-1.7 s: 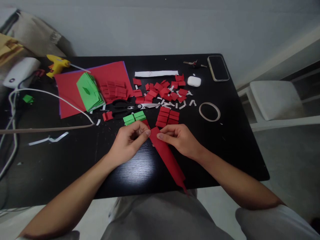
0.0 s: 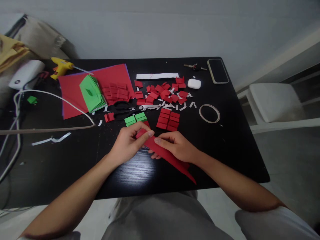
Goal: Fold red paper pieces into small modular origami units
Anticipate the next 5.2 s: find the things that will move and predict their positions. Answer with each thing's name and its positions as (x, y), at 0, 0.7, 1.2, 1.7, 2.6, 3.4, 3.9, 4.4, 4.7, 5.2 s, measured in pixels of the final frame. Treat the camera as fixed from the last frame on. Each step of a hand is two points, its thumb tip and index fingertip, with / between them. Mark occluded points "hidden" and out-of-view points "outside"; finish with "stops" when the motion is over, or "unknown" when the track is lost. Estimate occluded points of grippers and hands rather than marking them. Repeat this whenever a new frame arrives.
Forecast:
long red paper sheet: (166, 155) (163, 149) (156, 149) (152, 158) (149, 167) (145, 165) (141, 165) stops
left hand: (153, 132)/(150, 136) (149, 133)/(144, 137) (146, 139)/(141, 144) (149, 154)/(141, 161) (155, 140)/(149, 145) (155, 134)/(149, 142) (158, 140)/(152, 146) (159, 141)/(152, 146) (159, 142)/(154, 147) (158, 142)/(154, 147)
right hand: (154, 139)/(150, 147) (154, 144)/(156, 151) (157, 148)/(160, 155) (158, 158)/(163, 160) (155, 144)/(158, 134) (158, 145)/(157, 136) (158, 148)/(157, 138) (159, 148)/(158, 139) stops

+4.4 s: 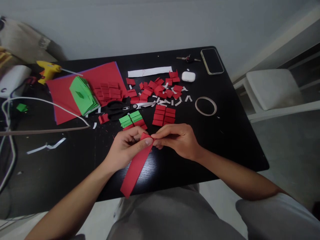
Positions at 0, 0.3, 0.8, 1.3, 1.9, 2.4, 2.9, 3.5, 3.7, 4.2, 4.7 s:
left hand: (154, 139)/(148, 144) (154, 139)/(150, 146) (154, 140)/(150, 145) (154, 140)/(150, 145) (154, 138)/(150, 144) (150, 134)/(145, 141) (146, 131)/(144, 140) (146, 130)/(146, 137) (146, 131)/(145, 136) (146, 130)/(145, 135) (150, 131)/(148, 137)
right hand: (154, 146)/(152, 137) (155, 146)/(153, 139) (154, 146)/(153, 139) (154, 145)/(152, 139) (152, 142)/(154, 142) (153, 141)/(155, 140) (153, 140)/(156, 139) (153, 138)/(156, 138) stops

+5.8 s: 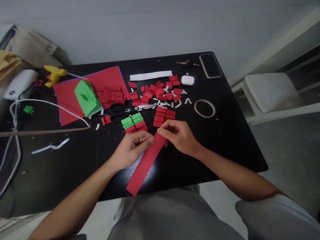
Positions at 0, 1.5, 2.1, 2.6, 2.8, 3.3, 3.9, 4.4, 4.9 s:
long red paper sheet: (147, 161) (152, 155) (157, 184) (156, 185) (156, 185) (155, 186) (156, 184) (162, 183) (153, 185)
left hand: (154, 140)/(153, 146) (155, 148)/(155, 152) (149, 193)/(156, 185) (144, 196)/(152, 191) (146, 195)/(151, 191) (148, 198)/(155, 190) (150, 194)/(156, 186) (157, 192)/(159, 178) (138, 196)/(139, 183)
right hand: (155, 131)/(159, 135) (165, 143)/(165, 128) (167, 195)/(163, 189) (169, 196)/(160, 192) (169, 196)/(159, 193) (167, 195)/(160, 192) (168, 193)/(162, 189) (180, 190)/(172, 185) (177, 191)/(173, 186)

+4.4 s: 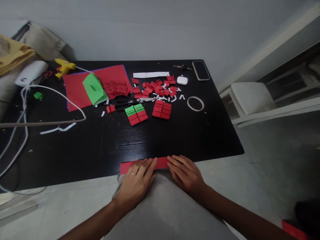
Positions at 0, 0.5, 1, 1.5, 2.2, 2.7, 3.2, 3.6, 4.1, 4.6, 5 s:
long red paper sheet: (158, 163) (151, 164) (146, 156) (148, 156) (145, 155) (144, 152) (147, 151) (141, 164) (145, 135) (158, 114) (156, 117)
left hand: (153, 171)/(156, 160) (137, 174)/(139, 162) (141, 168)/(140, 155) (137, 168)/(138, 154) (135, 168)/(132, 155) (132, 168)/(132, 154) (136, 172)/(131, 156) (128, 173)/(133, 166) (125, 128)/(128, 117) (150, 112)/(149, 111) (151, 117)/(150, 115)
right hand: (174, 169)/(167, 164) (171, 169)/(168, 164) (143, 177)/(141, 153) (160, 168)/(164, 145) (148, 170)/(152, 144) (155, 160)/(156, 139) (166, 148)/(166, 134) (151, 165)/(146, 153) (148, 145)/(147, 143) (159, 107)/(149, 118) (157, 112)/(150, 123)

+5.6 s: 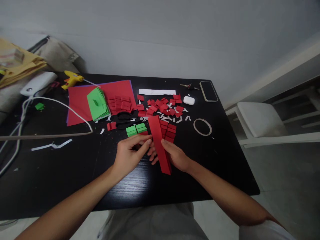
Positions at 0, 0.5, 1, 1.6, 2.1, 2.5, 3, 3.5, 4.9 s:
long red paper sheet: (159, 144) (153, 151) (153, 149) (154, 153) (156, 152) (157, 153) (160, 154) (155, 146) (153, 155)
left hand: (150, 141)/(152, 137) (156, 144)/(151, 141) (156, 146)/(153, 135) (155, 144)/(155, 139) (158, 148)/(157, 141) (158, 147)/(156, 142) (149, 141)/(156, 144) (145, 140)/(148, 138) (153, 144)/(149, 142)
right hand: (161, 138)/(150, 147) (155, 147)/(150, 148) (153, 155)/(153, 145) (155, 150)/(155, 146) (157, 144)/(159, 142) (157, 147)/(159, 141) (166, 141)/(164, 141) (157, 146)/(157, 138) (153, 156)/(154, 145)

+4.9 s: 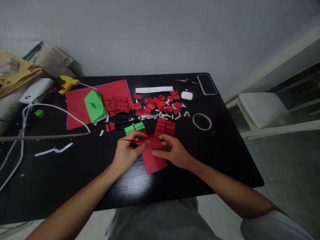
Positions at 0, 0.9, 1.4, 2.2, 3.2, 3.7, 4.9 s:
long red paper sheet: (153, 153) (152, 157) (144, 153) (146, 155) (157, 140) (157, 138) (162, 140)
left hand: (151, 142)/(148, 140) (147, 142)/(149, 138) (134, 126)/(130, 120) (133, 130)/(131, 125) (153, 159)/(166, 146) (154, 156)/(164, 149) (152, 144)/(147, 150)
right hand: (152, 154)/(153, 144) (151, 161)/(148, 150) (151, 169)/(146, 161) (150, 166)/(149, 165) (160, 150)/(154, 137) (161, 146)/(155, 138) (165, 134)/(165, 125)

